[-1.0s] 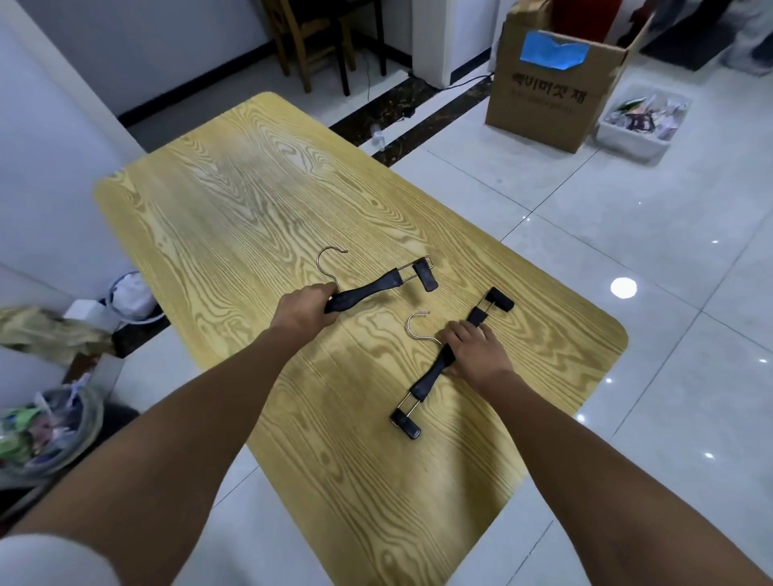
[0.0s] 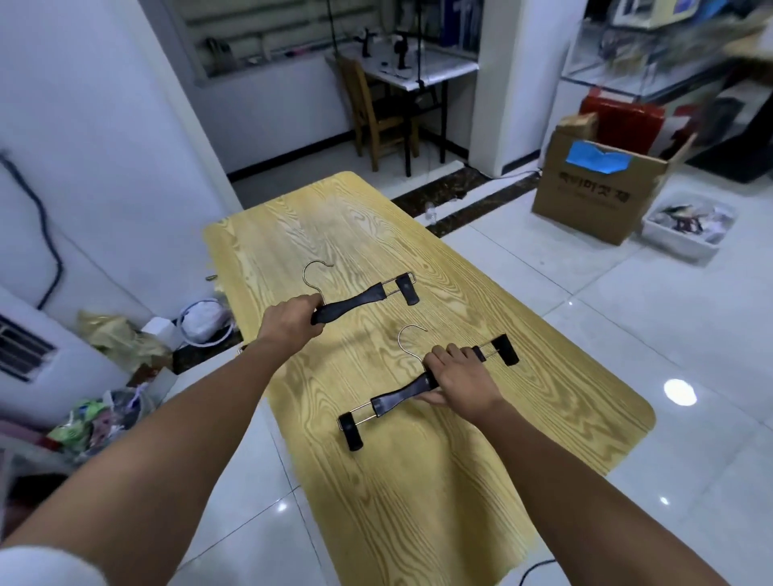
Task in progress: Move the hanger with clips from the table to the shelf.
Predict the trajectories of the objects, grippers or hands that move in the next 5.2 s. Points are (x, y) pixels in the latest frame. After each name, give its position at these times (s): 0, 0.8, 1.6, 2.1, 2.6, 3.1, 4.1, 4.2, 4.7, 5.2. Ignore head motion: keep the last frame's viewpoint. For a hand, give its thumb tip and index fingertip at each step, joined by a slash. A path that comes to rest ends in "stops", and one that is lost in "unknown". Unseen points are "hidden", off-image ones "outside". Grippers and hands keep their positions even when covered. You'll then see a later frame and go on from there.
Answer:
black hanger with clips: (326, 313) outside hidden hidden hidden hidden hidden hidden hidden hidden
black hanger with clips: (428, 379) (99, 466) hidden hidden hidden hidden hidden hidden hidden hidden
left hand: (317, 318)/(317, 310) outside unknown
right hand: (419, 404)/(441, 377) (88, 506)/(111, 444) unknown

